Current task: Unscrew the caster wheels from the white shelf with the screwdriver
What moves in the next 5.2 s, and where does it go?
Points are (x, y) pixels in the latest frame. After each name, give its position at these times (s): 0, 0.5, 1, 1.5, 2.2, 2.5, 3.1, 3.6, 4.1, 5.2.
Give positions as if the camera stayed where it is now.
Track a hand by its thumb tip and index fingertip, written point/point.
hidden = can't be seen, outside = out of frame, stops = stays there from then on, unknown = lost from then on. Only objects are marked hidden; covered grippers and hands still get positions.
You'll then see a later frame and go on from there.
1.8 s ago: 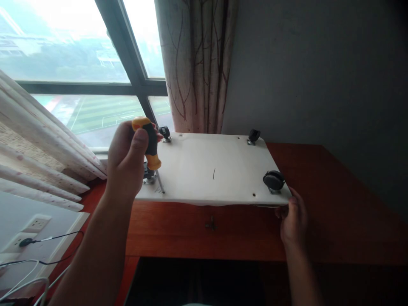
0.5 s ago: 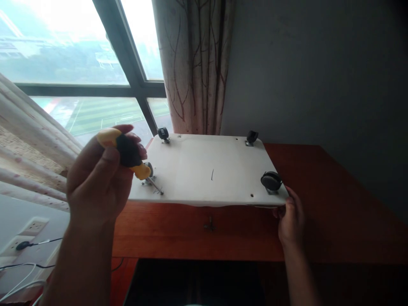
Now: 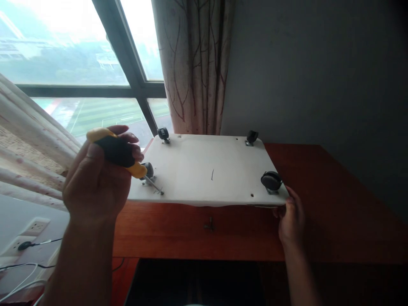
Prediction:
yellow and black screwdriver: (126, 158) (125, 157) (126, 158) (127, 157) (128, 161) (132, 159) (137, 155) (134, 157) (131, 156) (135, 156)
left hand: (93, 144)/(122, 130) (132, 143)/(131, 142) (102, 146)/(126, 141) (106, 153)/(128, 139) (153, 157)/(130, 149) (135, 155)/(138, 142) (148, 157)/(139, 147) (154, 155)/(126, 145) (148, 153)/(138, 140) (128, 155)/(131, 140)

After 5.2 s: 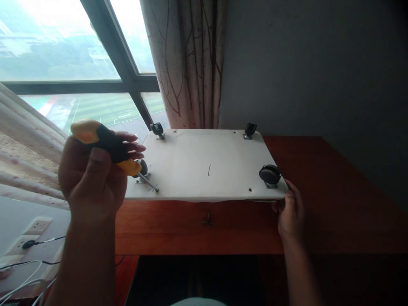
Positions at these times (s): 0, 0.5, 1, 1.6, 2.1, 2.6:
yellow and black screwdriver: (117, 153) (114, 155) (115, 155) (109, 154) (110, 148) hidden
left hand: (107, 152)/(112, 135) (98, 152)/(100, 130) (112, 155)/(104, 134) (104, 151)/(98, 133) (91, 142)/(96, 119) unknown

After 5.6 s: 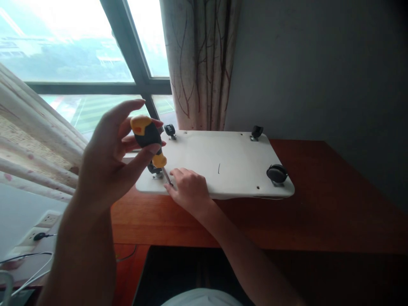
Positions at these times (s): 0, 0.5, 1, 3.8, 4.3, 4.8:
yellow and black screwdriver: (152, 145) hidden hidden (176, 102) stops
dark metal screw: (172, 186) (175, 184) (206, 191) hidden hidden hidden
right hand: (166, 185)/(171, 178) (168, 185)/(174, 185) (210, 195)/(205, 194) unknown

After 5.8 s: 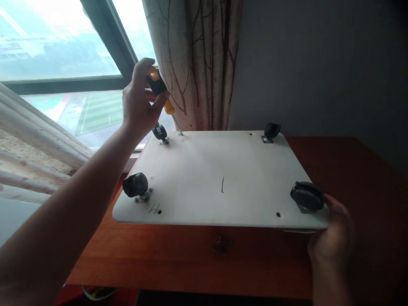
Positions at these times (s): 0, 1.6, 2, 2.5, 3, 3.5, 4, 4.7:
left hand: (167, 99)/(156, 64) (172, 88)/(171, 64) (170, 86)/(174, 65) (165, 87)/(164, 65) (168, 91)/(165, 63) (165, 89)/(166, 61) (169, 95)/(169, 64) (170, 91)/(161, 59)

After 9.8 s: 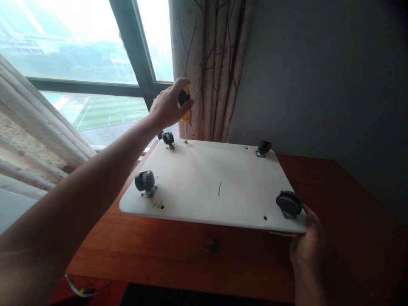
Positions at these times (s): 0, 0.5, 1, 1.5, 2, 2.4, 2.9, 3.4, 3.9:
yellow and black screwdriver: (185, 109) (181, 108) (182, 107) (182, 107) (183, 107) (181, 105) (180, 106) stops
left hand: (190, 104)/(191, 84) (184, 101)/(186, 85) (187, 105)/(190, 85) (184, 106)/(190, 79) (187, 108)/(189, 82) (185, 106)/(184, 78) (186, 105)/(184, 81) (183, 108)/(183, 81) (179, 104)/(177, 75)

